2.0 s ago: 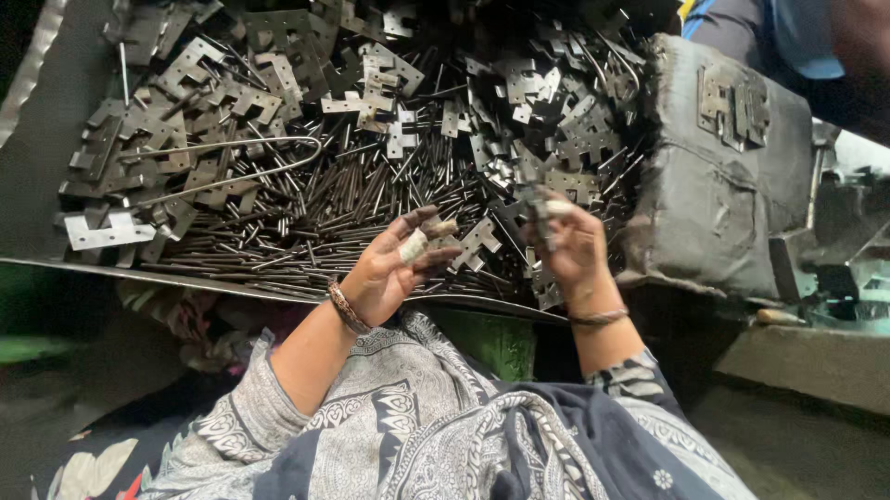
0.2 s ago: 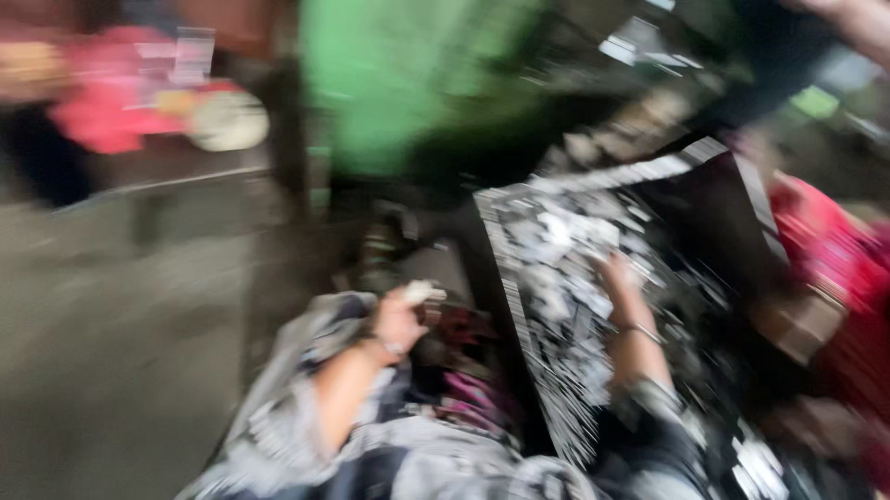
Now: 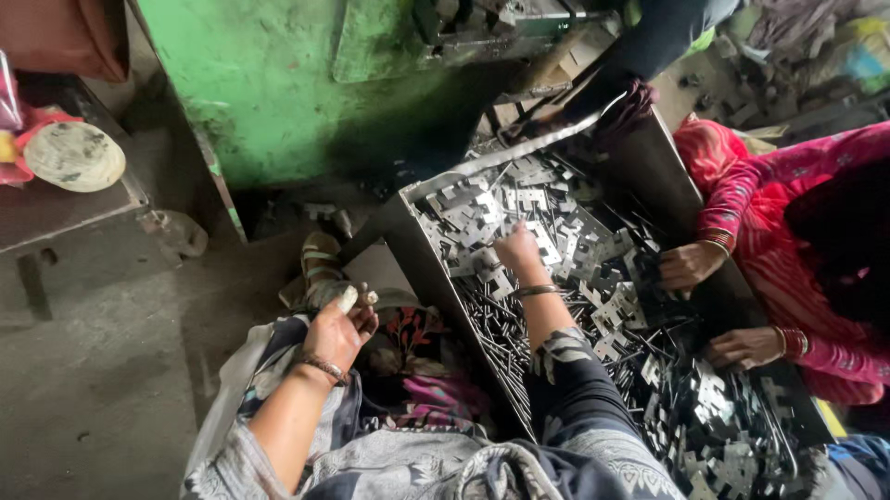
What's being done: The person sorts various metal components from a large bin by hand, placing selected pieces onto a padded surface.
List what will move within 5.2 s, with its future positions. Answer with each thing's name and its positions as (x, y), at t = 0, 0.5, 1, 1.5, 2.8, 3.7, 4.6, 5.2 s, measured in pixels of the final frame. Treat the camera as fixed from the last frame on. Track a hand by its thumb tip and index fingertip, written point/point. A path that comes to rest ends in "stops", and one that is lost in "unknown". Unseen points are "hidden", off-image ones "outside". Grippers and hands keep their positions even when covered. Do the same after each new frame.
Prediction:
U-shaped metal wire tool: hidden (546, 309) (506, 237) (463, 273) (472, 260) (628, 372) (538, 251) (538, 251)
metal hinge leaf: hidden hidden hidden hidden hidden hidden (631, 450) (605, 462)
left hand: (349, 294)/(360, 291) (325, 287)/(341, 283) (320, 285)/(337, 279) (308, 282)/(325, 275) (446, 254)/(439, 237) (521, 324)/(529, 311) (522, 376)/(552, 337) (546, 383)/(553, 360)
right hand: (494, 241)/(515, 220) (583, 376)/(578, 313) (502, 268)/(528, 238) (498, 316)/(498, 267) (529, 294)/(509, 251) (666, 468)/(663, 401) (621, 372)/(639, 339) (614, 476)/(602, 454)

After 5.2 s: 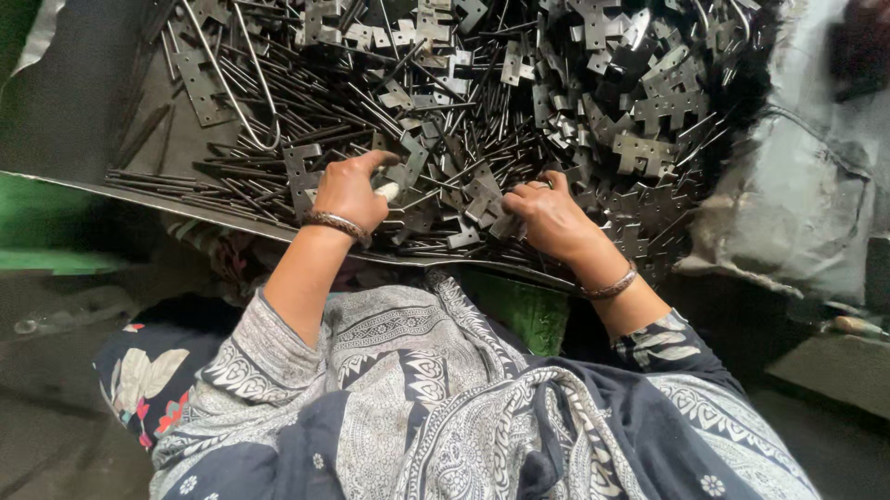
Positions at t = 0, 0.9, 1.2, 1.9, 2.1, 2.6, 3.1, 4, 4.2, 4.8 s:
metal hinge leaf: (406, 164) (414, 167) (325, 151) (439, 209) (495, 176) (853, 131) (824, 155) hidden hidden hidden
metal hinge leaf: (512, 219) (566, 139) (543, 133) (446, 216) (510, 175) (858, 134) (840, 158) hidden hidden hidden
metal hinge leaf: hidden hidden hidden hidden hidden (408, 133) (282, 67) (431, 176) (425, 173) (423, 188)
metal hinge leaf: hidden hidden hidden hidden hidden (497, 189) (492, 183) (509, 166) (511, 164) (464, 181)
left hand: (402, 196)/(397, 162) (417, 161)/(415, 142) (315, 111)/(336, 87) (441, 175)/(471, 167) (496, 195)/(491, 164) (413, 153)/(426, 133) (348, 97)/(319, 70) (434, 166)/(437, 164) (427, 161)/(437, 149) (451, 145)/(477, 139)
right hand: (537, 218)/(514, 208) (574, 144)/(576, 126) (550, 132)/(550, 118) (464, 226)/(458, 184) (534, 200)/(532, 162) (829, 158)/(859, 127) (512, 212)/(512, 173) (533, 183)/(530, 161) (536, 180)/(533, 160) (477, 206)/(478, 156)

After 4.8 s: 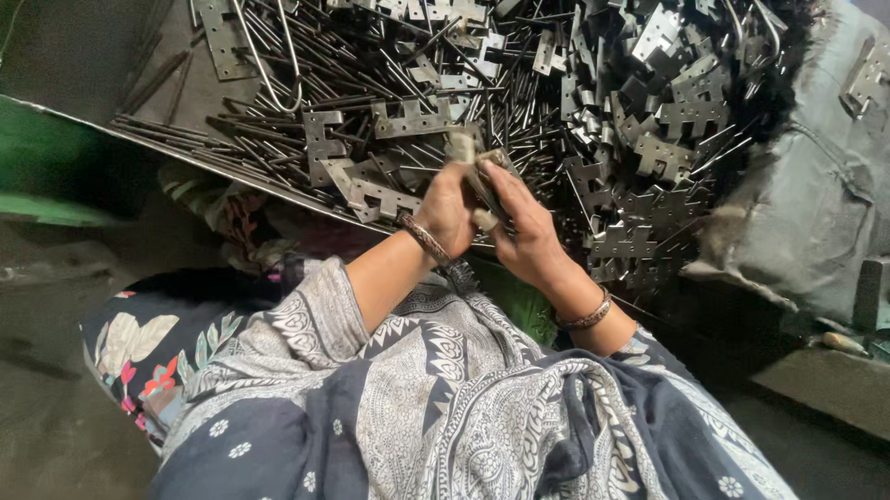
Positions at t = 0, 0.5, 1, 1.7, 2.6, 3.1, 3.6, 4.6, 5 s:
metal hinge leaf: (473, 178) (867, 173) (799, 221) (799, 221) hidden hidden hidden hidden hidden
metal hinge leaf: (487, 183) (875, 174) (810, 217) hidden hidden hidden hidden hidden hidden
metal hinge leaf: hidden hidden (443, 132) (430, 133) (491, 189) (871, 190) (797, 220) stops
metal hinge leaf: hidden hidden hidden (537, 140) (501, 200) (881, 194) (814, 223) stops
metal hinge leaf: hidden hidden hidden hidden (422, 127) (410, 124) (436, 142) (394, 111) (421, 140)
metal hinge leaf: hidden hidden hidden hidden hidden hidden hidden (520, 167) (506, 183)
left hand: (469, 149)/(492, 147) (423, 212)/(420, 200) (417, 148)/(425, 134) (398, 141)/(415, 100) (477, 176)/(490, 167) (377, 170)/(394, 119) (419, 146)/(437, 129) (408, 108)/(418, 105) (424, 156)/(415, 133)
right hand: (488, 211)/(495, 162) (825, 210)/(863, 177) (511, 193)/(524, 156) (543, 169)/(540, 146) (478, 226)/(482, 181) (814, 209)/(856, 180) (604, 178)/(641, 134) (539, 176)/(545, 161) (525, 184)/(526, 170)

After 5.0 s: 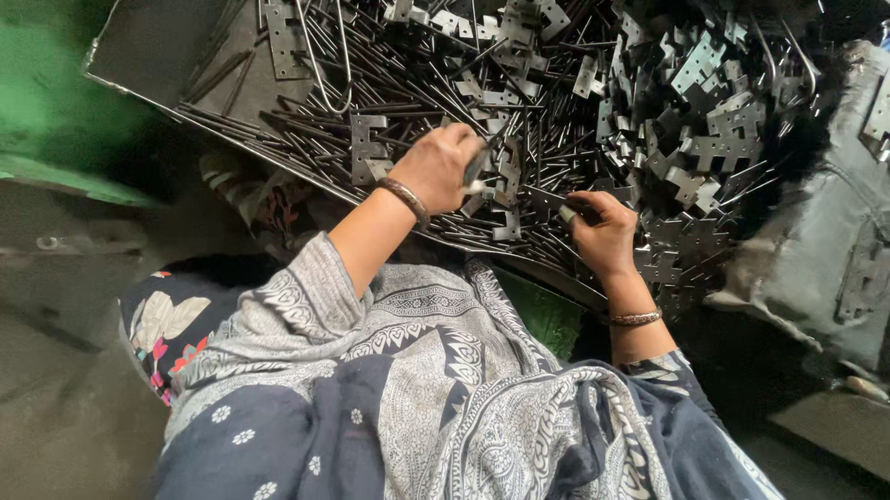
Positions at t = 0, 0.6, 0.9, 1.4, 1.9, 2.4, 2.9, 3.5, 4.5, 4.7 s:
metal hinge leaf: (480, 160) (465, 180) (418, 143) (533, 196) (883, 278) (859, 275) (859, 275) (859, 275) (859, 275) hidden
metal hinge leaf: (559, 208) (551, 200) (577, 173) (546, 192) (888, 281) (874, 276) (874, 276) (874, 276) (874, 276) hidden
metal hinge leaf: hidden hidden hidden (396, 202) (415, 210) (449, 150) (483, 148) (480, 153) (504, 198) (575, 185)
metal hinge leaf: hidden hidden hidden hidden hidden (672, 185) (644, 209) (610, 222) (512, 207) (590, 186)
left hand: (474, 174)/(467, 151) (453, 171)/(458, 167) (438, 118)/(449, 113) (529, 220)/(530, 195) (383, 211)/(416, 211) (432, 127)/(442, 121) (496, 156)/(487, 151) (493, 184)/(488, 176) (498, 178)/(521, 175) (523, 228)/(528, 190)
right hand: (569, 211)/(571, 196) (573, 205)/(580, 188) (588, 199)/(585, 170) (565, 220)/(569, 183) (852, 294)/outside (667, 203)/(665, 185) (663, 204)/(664, 188) (634, 210)/(641, 177) (520, 233)/(524, 172) (588, 215)/(591, 171)

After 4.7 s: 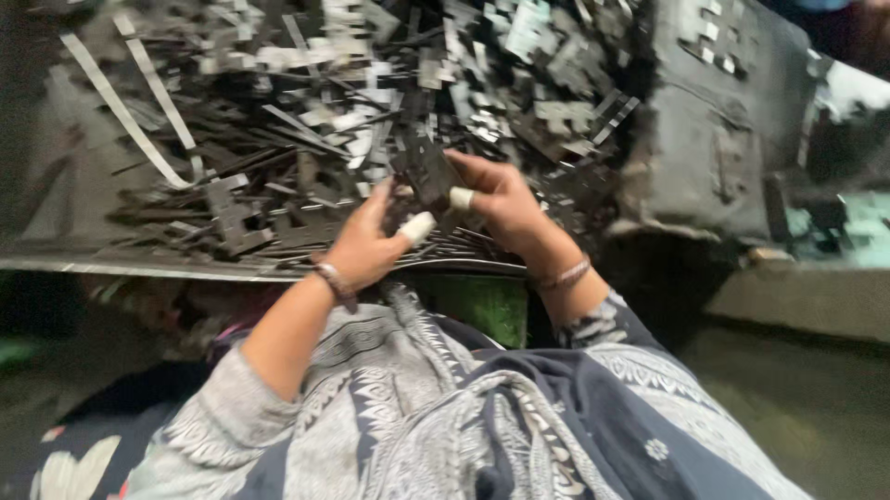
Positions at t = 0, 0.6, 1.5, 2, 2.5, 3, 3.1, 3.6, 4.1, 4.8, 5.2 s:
metal hinge leaf: (421, 174) (730, 125) (709, 155) (709, 155) hidden hidden hidden hidden hidden hidden hidden
metal hinge leaf: (435, 169) (735, 125) (720, 155) (720, 155) hidden hidden hidden hidden hidden hidden hidden
metal hinge leaf: hidden hidden (333, 196) (301, 192) (450, 143) (714, 117) (707, 131) stops
metal hinge leaf: hidden (567, 116) (498, 149) (429, 156) (464, 133) (723, 122) (730, 149) stops
metal hinge leaf: (234, 215) (234, 215) (234, 215) (234, 215) (234, 215) (226, 182) (229, 178) (261, 204) (284, 161) (337, 204) (509, 133)
metal hinge leaf: hidden hidden hidden hidden hidden hidden hidden (537, 123) (491, 147) (418, 176) (524, 125)
left hand: (407, 226)/(399, 184) (356, 206)/(358, 200) (336, 226)/(335, 192) (314, 164)/(313, 143) (353, 221)/(326, 188) (254, 237)/(241, 219) (257, 241)/(245, 220) (297, 235)/(274, 211) (308, 163)/(293, 159) (340, 179)/(353, 170) (406, 231)/(408, 195)
right hand: (460, 192)/(448, 147) (707, 140)/(730, 108) (519, 134)/(526, 107) (448, 184)/(436, 144) (488, 169)/(481, 135) (687, 130)/(704, 96) (639, 130)/(654, 100) (549, 140)/(547, 126) (508, 178)/(494, 131) (435, 199)/(427, 158) (547, 152)/(538, 127)

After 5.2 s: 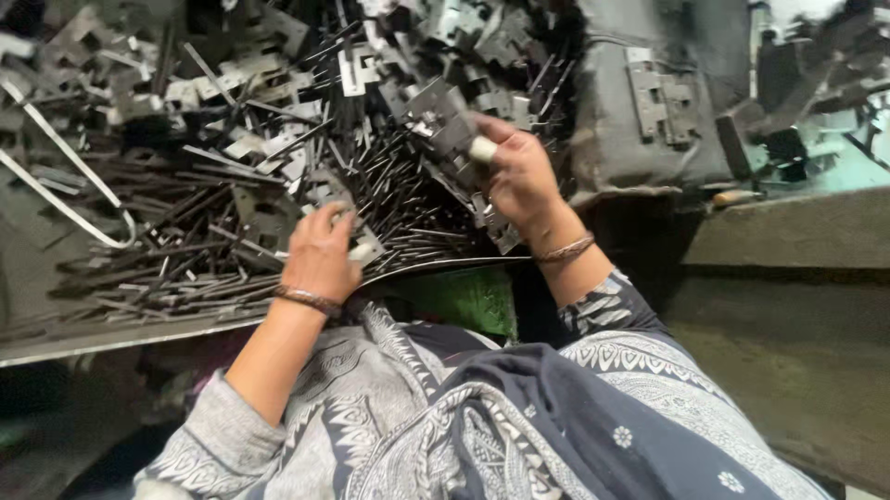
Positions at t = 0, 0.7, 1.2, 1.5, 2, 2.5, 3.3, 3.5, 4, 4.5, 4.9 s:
metal hinge leaf: (438, 136) (689, 119) hidden hidden hidden hidden hidden hidden hidden hidden hidden
metal hinge leaf: (452, 125) (712, 121) hidden hidden hidden hidden hidden hidden hidden hidden hidden
metal hinge leaf: hidden (356, 199) (45, 260) (172, 227) (116, 208) (309, 256) (638, 115) stops
metal hinge leaf: hidden hidden (468, 152) (412, 184) (425, 205) (323, 262) (670, 114) (670, 114) hidden hidden hidden
metal hinge leaf: hidden hidden hidden hidden hidden hidden (284, 196) (172, 215) (281, 216) (300, 220) (245, 222)
metal hinge leaf: hidden hidden hidden hidden hidden hidden hidden (454, 162) (454, 149) (434, 167) (448, 154)
left hand: (360, 250)/(354, 213) (338, 218)/(358, 195) (91, 201)/(95, 169) (233, 206)/(203, 193) (197, 191)/(190, 179) (313, 236)/(328, 212) (290, 221)/(281, 197) (216, 193)/(212, 173) (299, 237)/(285, 233) (309, 236)/(288, 227) (254, 193)/(263, 184)
right hand: (484, 147)/(472, 122) (562, 130)/(561, 110) (487, 159)/(479, 146) (445, 163)/(445, 153) (446, 206)/(434, 186) (347, 263)/(329, 224) (511, 155)/(524, 119) (452, 198)/(453, 170) (465, 147)/(468, 129) (434, 166)/(411, 131) (442, 160)/(437, 128)

